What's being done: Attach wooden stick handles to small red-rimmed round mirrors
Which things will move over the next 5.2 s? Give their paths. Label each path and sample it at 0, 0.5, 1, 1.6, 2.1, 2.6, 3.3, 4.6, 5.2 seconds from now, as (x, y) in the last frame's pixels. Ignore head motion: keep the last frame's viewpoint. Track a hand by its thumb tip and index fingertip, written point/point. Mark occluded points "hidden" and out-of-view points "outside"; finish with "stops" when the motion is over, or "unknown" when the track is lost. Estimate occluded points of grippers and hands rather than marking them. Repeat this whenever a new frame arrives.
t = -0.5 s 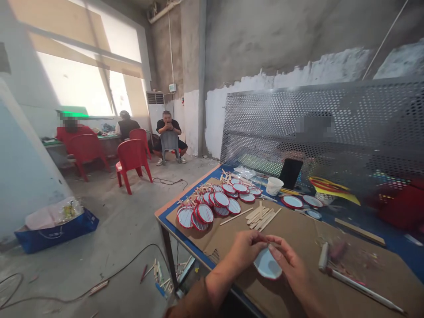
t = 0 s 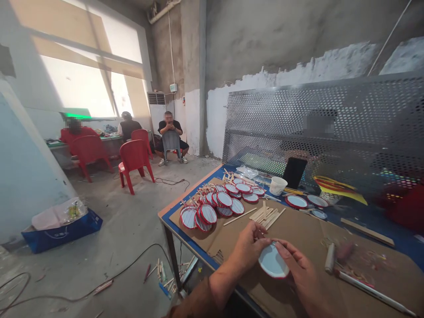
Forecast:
small red-rimmed round mirror: (274, 261) (273, 266) (274, 267) (277, 269) (276, 269) (274, 260) (278, 255) hidden (269, 230)
left hand: (270, 242)/(267, 234) (278, 248)/(271, 240) (278, 250)/(269, 241) (281, 255)/(275, 248) (286, 258)/(273, 249) (277, 246)/(272, 246) (281, 244)/(273, 243) (266, 228)/(261, 233) (264, 228)/(261, 230)
right hand: (276, 243)/(270, 241) (277, 241)/(276, 249) (276, 242)/(274, 248) (275, 241)/(281, 248) (272, 241)/(275, 248) unknown

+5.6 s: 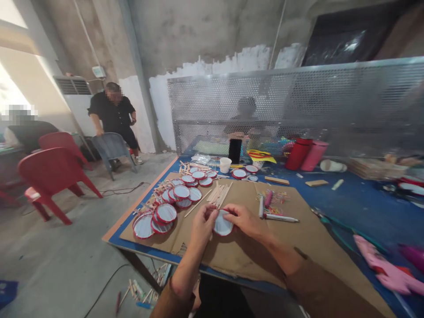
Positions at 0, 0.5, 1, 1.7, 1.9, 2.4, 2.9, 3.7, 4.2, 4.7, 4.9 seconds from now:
black smartphone: (235, 151) (235, 151) (235, 151) (235, 151) (235, 151) (235, 151) (235, 151) (235, 151) (236, 149) (238, 147) (242, 140)
left hand: (219, 210)/(217, 209) (224, 215)/(223, 215) (223, 214)/(222, 215) (222, 213)/(219, 212) (221, 212)/(218, 211) (220, 211)/(218, 210) (221, 210)/(219, 212) (223, 215)/(222, 219) unknown
right hand: (223, 214)/(221, 216) (257, 191)/(255, 194) (270, 200)/(266, 197) (268, 190)/(264, 192) (252, 188)/(251, 189) (264, 191)/(261, 193) (251, 179)/(249, 182) (227, 176)/(227, 179) unknown

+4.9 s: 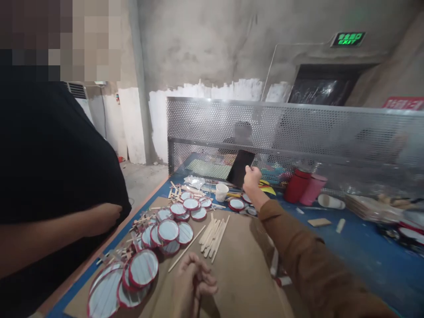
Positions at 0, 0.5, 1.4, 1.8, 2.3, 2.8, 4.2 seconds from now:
black smartphone: (240, 169) (220, 238) (225, 245) (228, 247) (232, 250) (232, 251) (227, 248)
left hand: (204, 263)/(199, 264) (221, 282)/(216, 270) (224, 288)/(218, 281) (229, 290)/(224, 278) (233, 296)/(227, 283) (233, 296)/(227, 283) (228, 289)/(222, 279)
right hand: (245, 164)/(246, 169) (227, 228)/(227, 227) (237, 237)/(213, 236) (232, 265)/(227, 241) (237, 243)/(230, 238) (229, 244)/(228, 235) (222, 257)/(226, 240)

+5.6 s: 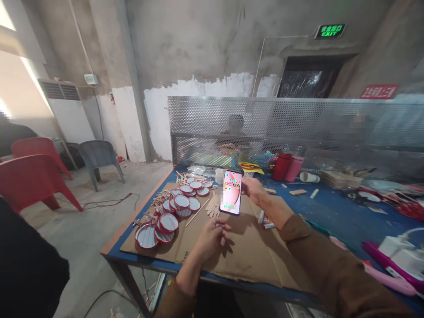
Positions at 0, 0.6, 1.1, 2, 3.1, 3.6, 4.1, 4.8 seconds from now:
black smartphone: (231, 192) (240, 167) (226, 161) (216, 157) (227, 163) stops
right hand: (237, 178)/(239, 182) (247, 159)/(247, 161) (233, 151)/(234, 154) (223, 146)/(223, 149) (231, 152)/(232, 151) (231, 154)/(232, 153) (243, 151)/(241, 151) (219, 223)/(218, 225)

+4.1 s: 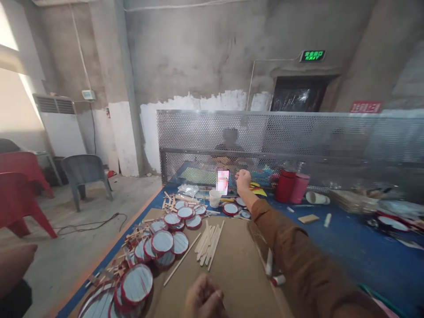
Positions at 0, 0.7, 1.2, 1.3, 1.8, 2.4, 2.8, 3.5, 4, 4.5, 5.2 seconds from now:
small red-rimmed round mirror: (231, 208) (231, 208) (231, 208) (231, 208) (231, 208) (231, 208) (231, 208) (231, 208) (231, 208) (229, 210) outside
left hand: (224, 284)/(216, 296) (218, 282)/(211, 291) (225, 286)/(215, 290) (225, 285)/(216, 291) (225, 307)/(221, 306) (213, 291)/(210, 299) (222, 297)/(220, 298) (213, 293)/(210, 296) (226, 305)/(221, 317) (221, 298)/(216, 297) (222, 305)/(220, 285)
right hand: (240, 170)/(238, 170) (211, 287)/(210, 288) (215, 277)/(219, 290) (215, 275)/(218, 288) (235, 256)/(237, 267) (224, 298)/(223, 301) (230, 270)/(238, 276) (235, 233)/(229, 239) (235, 207)/(238, 204) (238, 210)/(238, 212) (237, 273)/(230, 281)

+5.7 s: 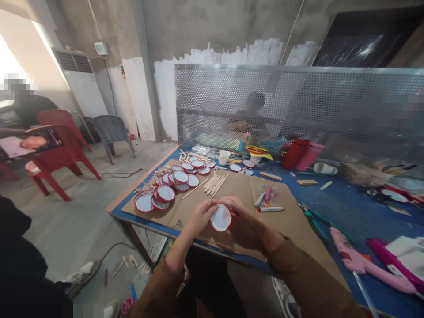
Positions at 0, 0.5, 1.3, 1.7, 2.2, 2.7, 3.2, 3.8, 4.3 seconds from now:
small red-rimmed round mirror: (221, 217) (229, 222) (217, 204) (216, 202) (223, 207) (223, 211) (223, 212) (220, 204) (221, 209)
left hand: (219, 207)/(223, 207) (221, 210)/(222, 212) (207, 201)/(208, 200) (208, 200)/(207, 200) (215, 201)/(213, 201) (220, 206)/(215, 204) (220, 202)/(218, 203) (216, 197)/(215, 199) (219, 200)/(219, 200)

